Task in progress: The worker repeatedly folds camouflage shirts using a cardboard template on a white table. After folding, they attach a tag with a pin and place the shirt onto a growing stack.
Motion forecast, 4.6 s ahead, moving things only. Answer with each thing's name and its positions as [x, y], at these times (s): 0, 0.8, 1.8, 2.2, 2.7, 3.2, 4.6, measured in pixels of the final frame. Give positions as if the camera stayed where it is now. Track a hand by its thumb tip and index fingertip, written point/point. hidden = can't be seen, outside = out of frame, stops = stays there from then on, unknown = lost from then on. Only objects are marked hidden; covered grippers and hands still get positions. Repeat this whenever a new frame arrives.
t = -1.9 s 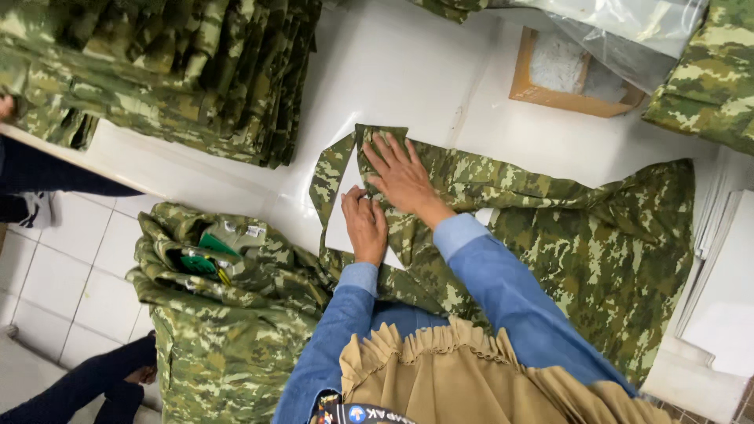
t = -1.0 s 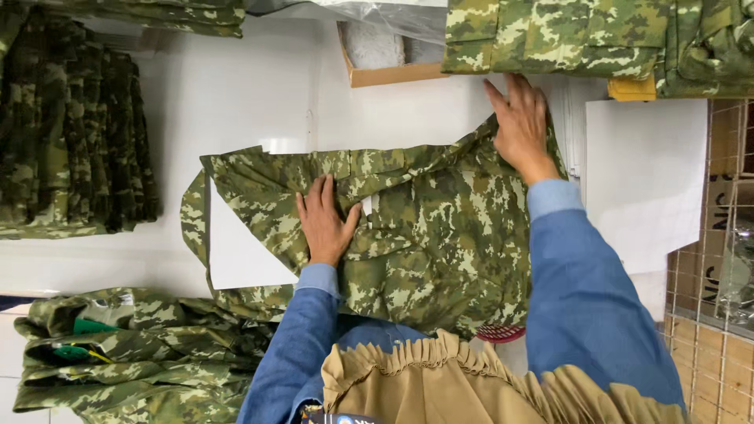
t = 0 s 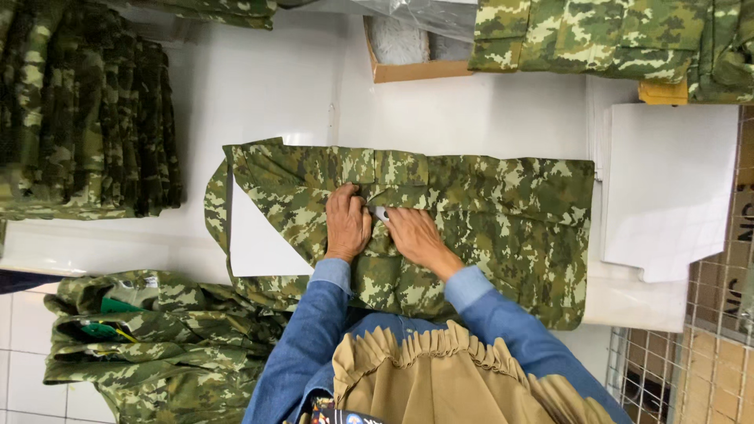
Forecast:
camouflage shirt: [412, 230] [414, 230] [426, 238] [421, 244] [409, 232] [408, 234] [419, 221]
left hand: [365, 212]/[362, 211] [365, 203]/[357, 218] [335, 235]/[321, 208] [323, 242]/[316, 211] [322, 240]/[322, 215] [318, 240]/[328, 226] [320, 222]/[311, 229]
right hand: [386, 229]/[384, 217] [561, 226]/[615, 225] [368, 203]/[376, 164] [422, 299]/[444, 288] [462, 300]/[494, 296] [469, 406]/[465, 383] [489, 196]/[502, 171]

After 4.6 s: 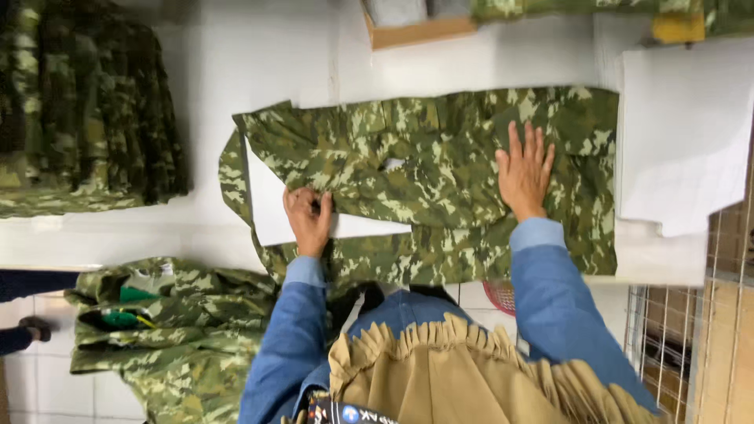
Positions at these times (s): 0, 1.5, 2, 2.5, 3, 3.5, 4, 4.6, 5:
camouflage shirt: [430, 188] [436, 183] [420, 189] [417, 162] [412, 186] [417, 201] [422, 200] [420, 191] [413, 192]
left hand: [330, 197]/[321, 206] [318, 210]/[326, 183] [312, 235]/[302, 219] [307, 214]/[296, 207] [289, 245]/[283, 221] [385, 243]/[380, 210] [371, 229]/[400, 205] [384, 218]/[378, 214] [365, 211]/[364, 211]
right hand: [500, 157]/[513, 130] [363, 308]/[394, 311] [420, 156]/[404, 157] [449, 173]/[438, 176] [387, 221]/[401, 220] [382, 214]/[392, 218] [461, 263]/[466, 228] [586, 188]/[607, 180] [588, 168]/[596, 176]

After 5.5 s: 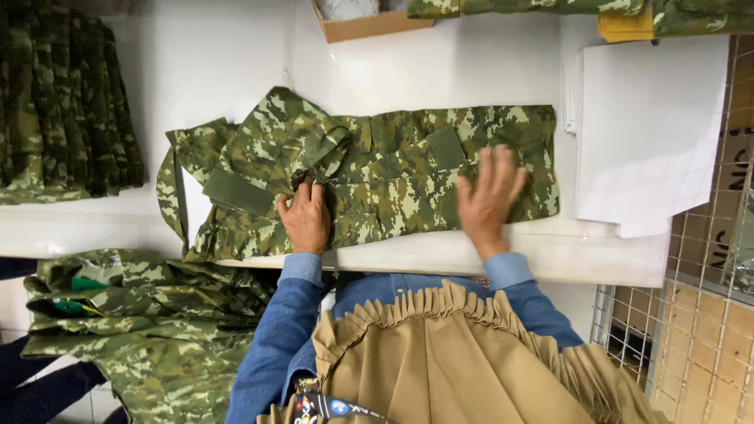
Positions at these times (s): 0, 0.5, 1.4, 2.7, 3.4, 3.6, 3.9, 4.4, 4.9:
camouflage shirt: [365, 179] [347, 183] [291, 183] [340, 171] [353, 174] [356, 182] [346, 183] [336, 180] [324, 169]
small clear plastic clip: hidden hidden hidden hidden hidden [329, 110] [214, 192] [195, 186] [207, 186]
left hand: [316, 197]/[320, 198] [316, 198]/[316, 200] [211, 211]/[210, 211] [222, 194]/[218, 196] [220, 193]/[219, 196] [227, 197]/[225, 197] [226, 196]/[224, 193] [223, 200]/[215, 192] [219, 199]/[214, 196]
right hand: [461, 179]/[485, 152] [378, 182]/[371, 152] [221, 188]/[214, 156] [314, 145]/[317, 111] [420, 38]/[426, 25] [333, 116]/[332, 101] [217, 197]/[219, 197] [196, 189]/[206, 187] [213, 192]/[211, 193]

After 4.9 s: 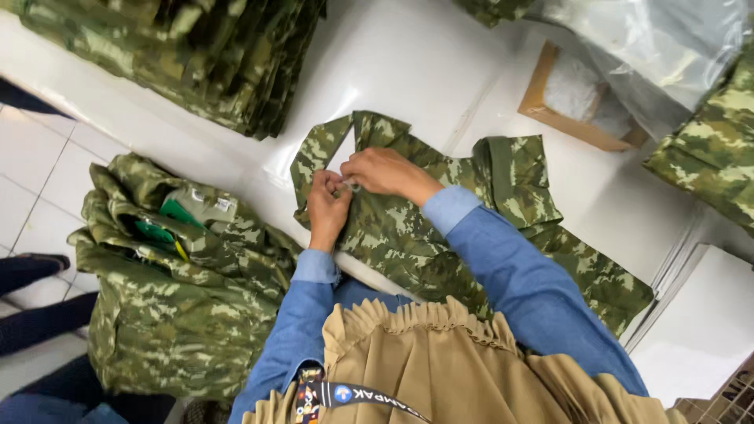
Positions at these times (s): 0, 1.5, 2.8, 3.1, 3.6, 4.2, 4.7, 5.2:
camouflage shirt: [465, 230] [482, 250] [491, 241] [494, 257] [482, 245] [477, 237] [493, 247] [480, 244]
small clear plastic clip: [350, 183] [377, 195] stops
left hand: [342, 193]/[338, 187] [438, 231]/[435, 231] [468, 268]/[471, 244] [457, 259]/[468, 245] [437, 253]/[435, 232] [516, 321]/[522, 284] [495, 344]/[498, 332] [481, 287]/[489, 253]
right hand: [350, 189]/[347, 189] [476, 255]/[483, 257] [512, 205]/[525, 166] [640, 302]/[629, 309] [586, 311]/[596, 314] [581, 301]/[584, 307] [524, 281]/[534, 257] [606, 324]/[650, 332]

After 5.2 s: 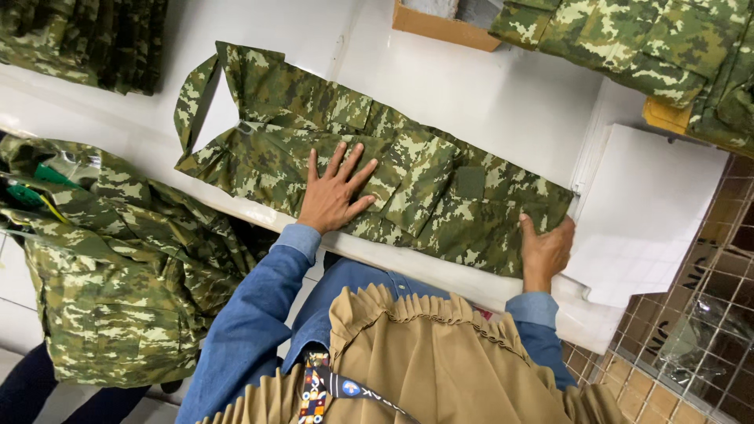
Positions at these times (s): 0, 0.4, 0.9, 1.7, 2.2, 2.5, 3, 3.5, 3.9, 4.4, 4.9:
camouflage shirt: [377, 165] [377, 167] [376, 167] [255, 136] [289, 112] [310, 102] [360, 165] [361, 155] [360, 148] [361, 150] [356, 163]
left hand: [377, 202]/[379, 166] [380, 205]/[386, 172] [373, 203]/[380, 171] [311, 181]/[310, 157] [274, 221]/[287, 202] [297, 204]/[286, 209] [314, 222]/[307, 224] [324, 134]/[306, 131] [337, 128]/[322, 118] [345, 133]/[324, 133] [329, 94]/[316, 78]
right hand: [523, 224]/[567, 222] [437, 170]/[459, 145] [522, 230]/[537, 237] [293, 84]/[285, 64] [393, 111]/[404, 129] [406, 153]/[412, 165] [415, 215]/[430, 169] [335, 145]/[336, 104] [342, 119]/[342, 86] [344, 110]/[348, 71] [371, 163]/[376, 154]

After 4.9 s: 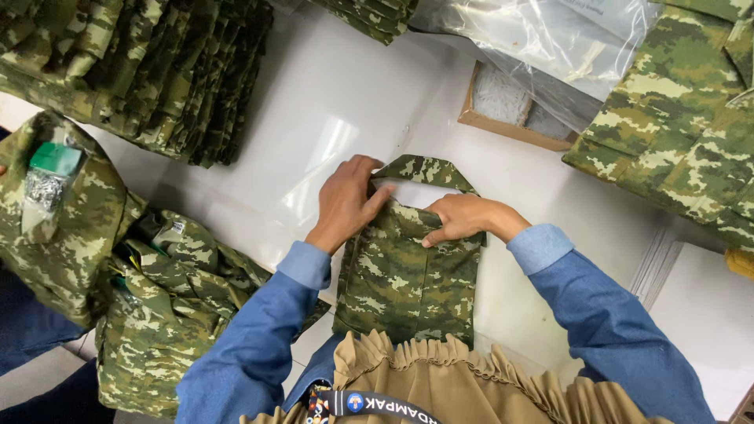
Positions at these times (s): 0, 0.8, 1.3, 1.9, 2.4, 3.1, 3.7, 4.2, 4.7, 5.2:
left hand: [394, 192]/[382, 173] [374, 186]/[367, 190] [366, 184]/[369, 183] [368, 191]/[366, 188] [367, 191]/[365, 195] [367, 188]/[362, 194] [366, 185]/[365, 190] [365, 186]/[364, 191] [364, 188]/[360, 192] [387, 180]/[386, 162]
right hand: [424, 252]/[428, 237] [386, 206]/[409, 188] [379, 205]/[383, 189] [376, 189]/[384, 188] [495, 108]/[503, 107] [367, 190]/[369, 193] [364, 175]/[368, 178] [365, 172]/[363, 175] [363, 180]/[364, 188] [428, 178]/[429, 151]

